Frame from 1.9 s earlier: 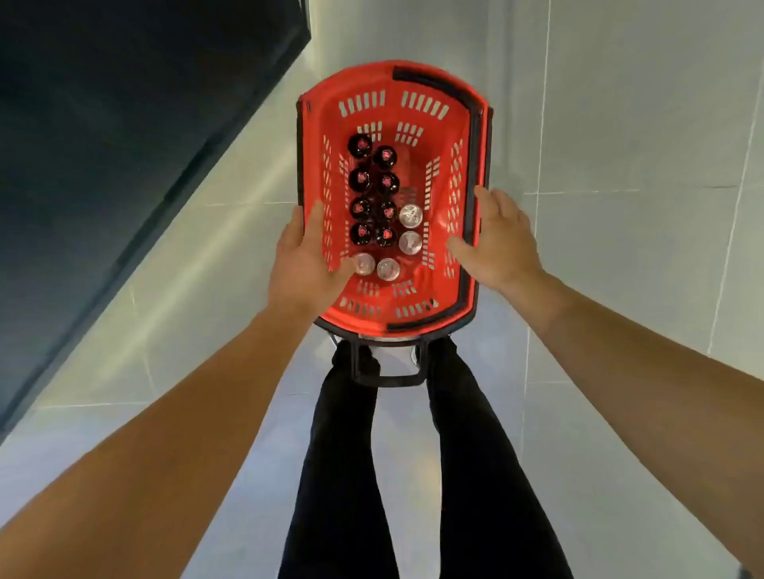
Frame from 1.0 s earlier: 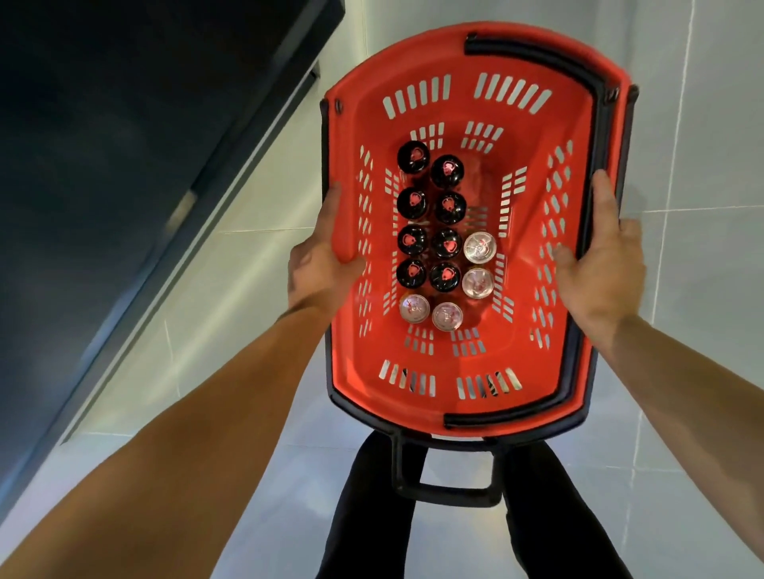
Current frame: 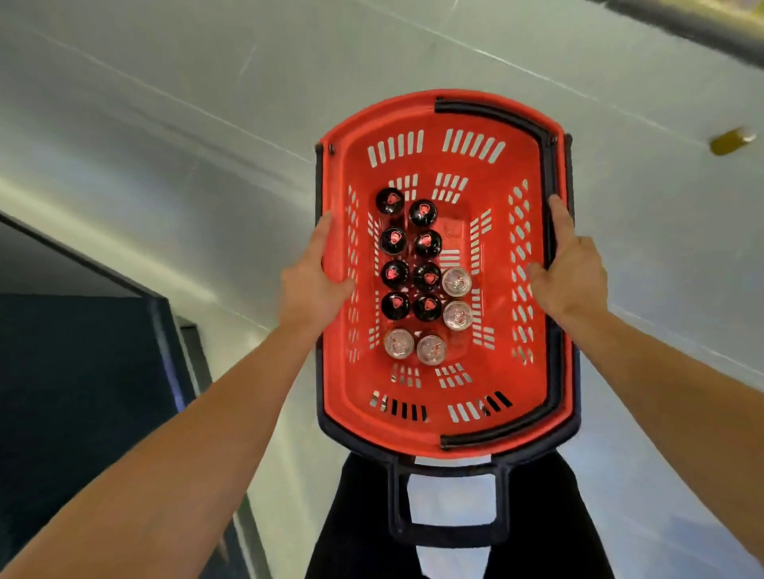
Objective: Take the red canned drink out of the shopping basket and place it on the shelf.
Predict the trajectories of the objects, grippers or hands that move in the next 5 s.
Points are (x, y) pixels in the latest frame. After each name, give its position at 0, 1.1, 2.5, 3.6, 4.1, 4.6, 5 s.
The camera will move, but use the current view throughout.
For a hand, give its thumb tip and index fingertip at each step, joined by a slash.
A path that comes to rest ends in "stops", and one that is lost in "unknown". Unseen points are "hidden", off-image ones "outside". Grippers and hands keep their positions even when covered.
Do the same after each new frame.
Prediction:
red shopping basket: (444, 277) outside outside outside outside outside outside
left hand: (356, 275)/(325, 210) outside outside outside outside outside outside
right hand: (526, 255)/(562, 196) outside outside outside outside outside outside

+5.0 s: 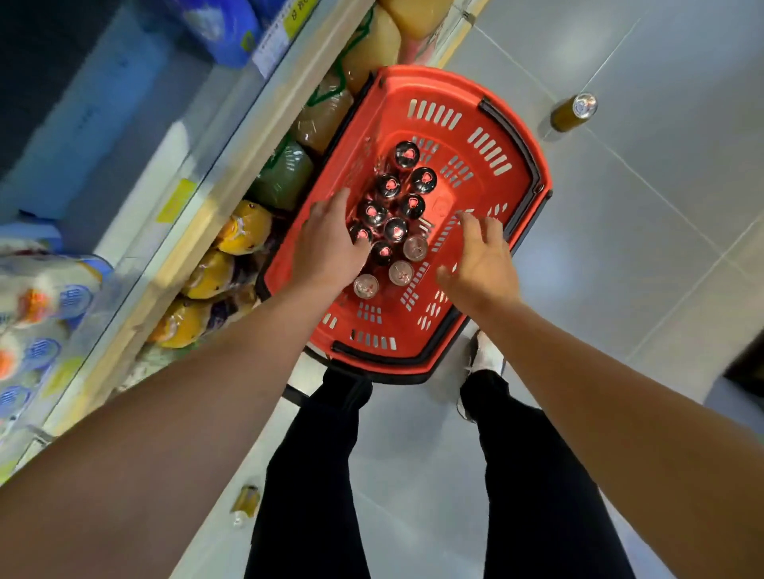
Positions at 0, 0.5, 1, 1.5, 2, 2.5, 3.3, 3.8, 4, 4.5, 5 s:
red can with black lid: (361, 234) (361, 234) (361, 234) (364, 235) (362, 251) (352, 254) (344, 279) (335, 276) (334, 280) (299, 312) (127, 379)
red can with black lid: (371, 211) (371, 211) (371, 211) (371, 211) (371, 211) (371, 211) (371, 216) (369, 229) (378, 229) (356, 254) (182, 285)
left hand: (363, 236)/(341, 184) (370, 244)/(336, 217) (370, 247)/(341, 230) (379, 233)/(350, 224) (377, 245)/(336, 231) (354, 251)/(321, 239) (341, 266)/(303, 252) (323, 262)/(299, 259) (320, 267)/(292, 263) (276, 304)/(235, 307) (56, 400)/outside
right hand: (442, 265)/(465, 208) (441, 215)/(423, 173) (391, 216)/(366, 193) (386, 201)/(367, 184) (383, 200)/(366, 185) (382, 209)/(363, 199) (384, 210)/(352, 219) (375, 229)/(350, 208) (374, 224)/(353, 196) (352, 236)/(314, 202) (181, 257)/(25, 216)

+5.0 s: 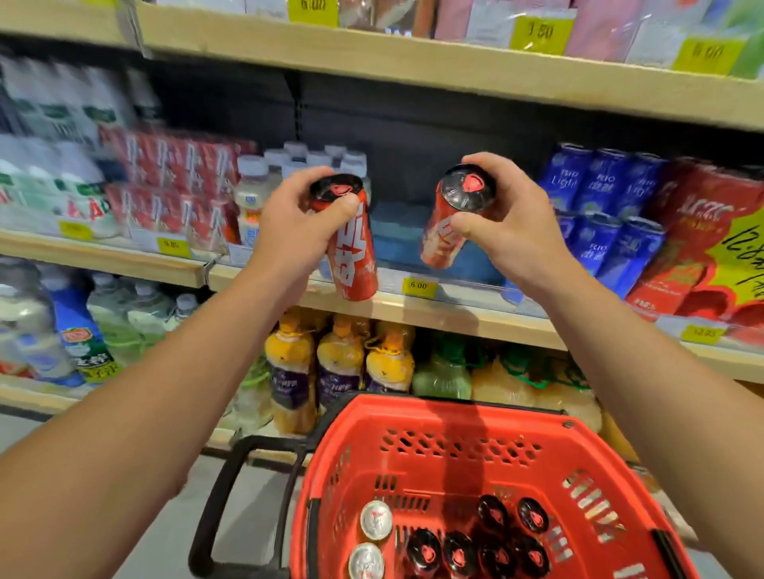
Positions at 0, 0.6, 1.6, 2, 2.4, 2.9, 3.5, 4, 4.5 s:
red can with black lid: (347, 238) (332, 203) (329, 207) (324, 210) (324, 210) (371, 213) (449, 189) (449, 180) (453, 180)
red can with black lid: (454, 217) (395, 171) (396, 168) (392, 164) (389, 166) (405, 146) stops
left hand: (351, 197)/(336, 170) (331, 157)/(314, 135) (328, 156)/(314, 139) (323, 158)/(308, 142) (321, 159)/(308, 144) (374, 164)/(360, 140) (466, 152)/(449, 130) (468, 149)/(451, 124) (477, 164)/(448, 127)
right hand: (454, 228)/(460, 167) (394, 168)/(397, 128) (381, 185)/(425, 123) (381, 180)/(421, 120) (378, 183)/(420, 122) (429, 202)/(454, 138) (469, 290)/(473, 259) (458, 306)/(462, 270) (460, 303)/(463, 270)

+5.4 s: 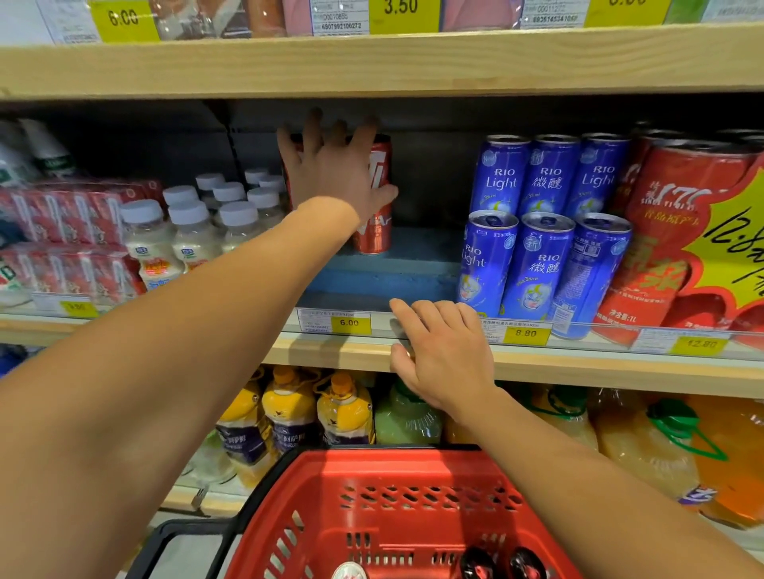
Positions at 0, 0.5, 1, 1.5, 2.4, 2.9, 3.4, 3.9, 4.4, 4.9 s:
red can with black lid: (372, 197) (359, 196) (352, 197) (359, 188) stops
red can with black lid: hidden hidden hidden outside outside outside outside (391, 541) (362, 549) (355, 555)
red can with black lid: hidden hidden hidden outside outside outside outside outside outside (442, 536)
left hand: (390, 185)/(370, 119) (377, 173)/(358, 135) (368, 175)/(350, 136) (377, 214)/(349, 177) outside/(420, 537) outside outside/(395, 524) (368, 503)/(371, 460) (343, 482)/(362, 476) (322, 483)/(341, 465)
right hand: (399, 339)/(403, 300) (399, 339)/(404, 300) (399, 339)/(404, 300) (400, 339)/(404, 302) outside/(477, 530) outside/(465, 543) outside/(472, 550) outside outside (428, 567)/(434, 521)

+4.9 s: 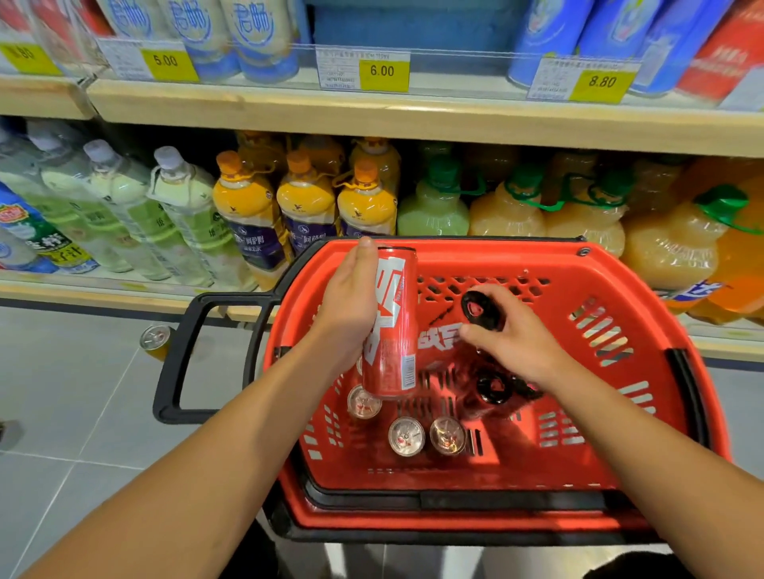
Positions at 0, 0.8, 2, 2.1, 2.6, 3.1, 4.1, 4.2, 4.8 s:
red can with black lid: (390, 320) (343, 194) outside outside outside outside outside outside outside
red can with black lid: (460, 325) (477, 188) outside outside outside outside outside stops
left hand: (368, 229)/(374, 245) (370, 177)/(338, 112) outside outside outside outside outside outside outside
right hand: (458, 330)/(464, 297) (485, 172)/(494, 117) outside outside outside outside outside outside outside

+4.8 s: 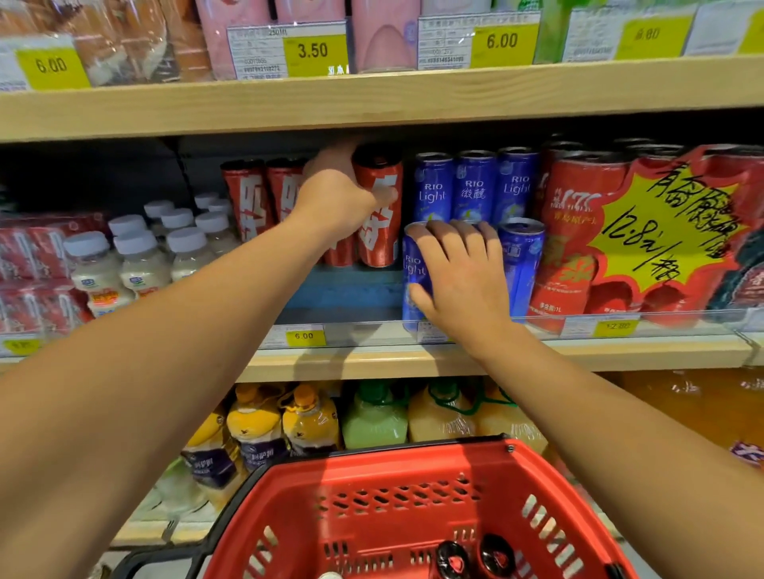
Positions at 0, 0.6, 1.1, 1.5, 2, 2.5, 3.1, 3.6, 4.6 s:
red can with black lid: (378, 209) (383, 221) (379, 219) (378, 217) (380, 215) (380, 216) (373, 225) hidden hidden
left hand: (395, 185)/(369, 155) (399, 193)/(377, 155) (385, 201)/(375, 159) (380, 196)/(378, 153) (382, 192)/(377, 156) (381, 198)/(379, 148) (368, 367)/(355, 315) outside/(413, 521) outside
right hand: (418, 282)/(420, 227) (418, 281)/(420, 227) (420, 281)/(420, 227) (419, 280)/(421, 228) (419, 281)/(421, 229) (420, 282)/(420, 229) (405, 370)/(413, 308) outside/(466, 513) outside/(498, 551)

